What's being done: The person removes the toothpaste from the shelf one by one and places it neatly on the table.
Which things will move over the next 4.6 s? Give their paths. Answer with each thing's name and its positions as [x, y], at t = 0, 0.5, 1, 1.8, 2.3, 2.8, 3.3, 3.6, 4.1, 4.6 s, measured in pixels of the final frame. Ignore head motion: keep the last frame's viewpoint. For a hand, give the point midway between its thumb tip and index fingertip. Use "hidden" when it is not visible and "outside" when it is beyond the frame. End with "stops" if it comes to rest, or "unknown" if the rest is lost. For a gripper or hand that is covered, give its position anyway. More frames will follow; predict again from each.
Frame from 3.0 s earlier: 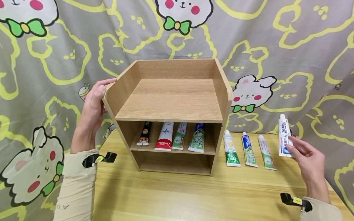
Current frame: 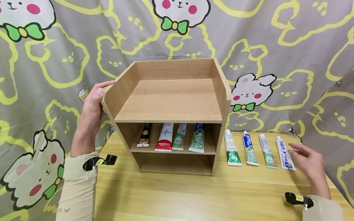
right hand: [289, 149] [291, 139] [282, 138] [247, 147] [222, 154] [195, 148] [192, 136] [193, 136] [189, 139] [193, 138]

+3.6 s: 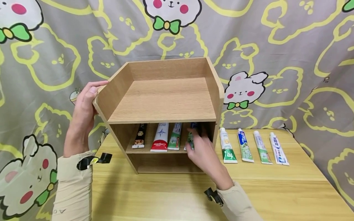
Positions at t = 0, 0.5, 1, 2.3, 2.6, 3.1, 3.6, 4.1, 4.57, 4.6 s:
blue and green Crest toothpaste tube: [192, 135] [189, 135] [190, 136] [190, 148] [192, 151] [194, 154] [200, 156] [206, 156] [213, 156] [213, 156]
right hand: [188, 135] [185, 138] [188, 137] [190, 157] [193, 162] [195, 167] [200, 172] [207, 173] [214, 174] [214, 174]

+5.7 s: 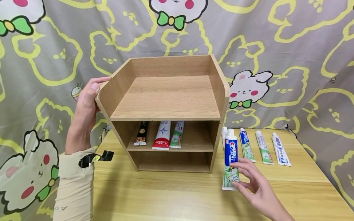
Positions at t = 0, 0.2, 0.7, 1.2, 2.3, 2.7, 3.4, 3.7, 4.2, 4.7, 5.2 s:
blue and green Crest toothpaste tube: [231, 160] [232, 163] [236, 171] [239, 177] [238, 189] [237, 190] [240, 191] [236, 176] stops
right hand: [233, 176] [235, 178] [239, 181] [241, 187] [240, 196] [240, 197] [241, 198] [242, 190] [231, 181] [214, 169] [195, 155]

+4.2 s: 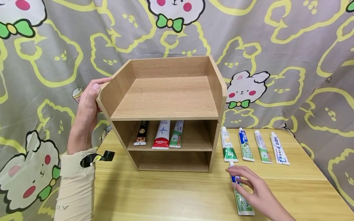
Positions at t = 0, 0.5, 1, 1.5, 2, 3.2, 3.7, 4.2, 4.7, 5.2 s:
pale green and white toothpaste tube: [177, 133] [177, 133] [177, 133] [177, 133] [176, 133] [182, 134] [183, 136] [184, 139] [184, 142] [186, 146]
right hand: [230, 179] [213, 167] [194, 153] [182, 141] [175, 135] [180, 135] [181, 139] [182, 144] [184, 150] [185, 157]

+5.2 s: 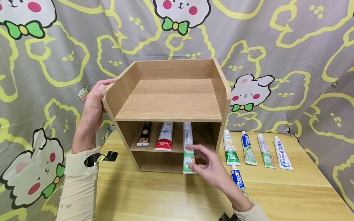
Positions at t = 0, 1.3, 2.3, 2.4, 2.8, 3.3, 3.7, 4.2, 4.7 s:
pale green and white toothpaste tube: [189, 148] [194, 157] [207, 161] [208, 162] [214, 164] [224, 167] [231, 168] [244, 169] [252, 177]
right hand: [188, 158] [194, 171] [208, 175] [210, 175] [215, 178] [226, 180] [233, 181] [246, 180] [255, 185]

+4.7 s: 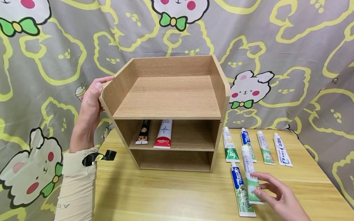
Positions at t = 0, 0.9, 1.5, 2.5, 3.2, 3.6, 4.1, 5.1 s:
pale green and white toothpaste tube: [251, 175] [258, 190] [257, 191] [262, 186] stops
right hand: [254, 183] [262, 192] [261, 194] [267, 194] [255, 184] [242, 179] [223, 174] [191, 153]

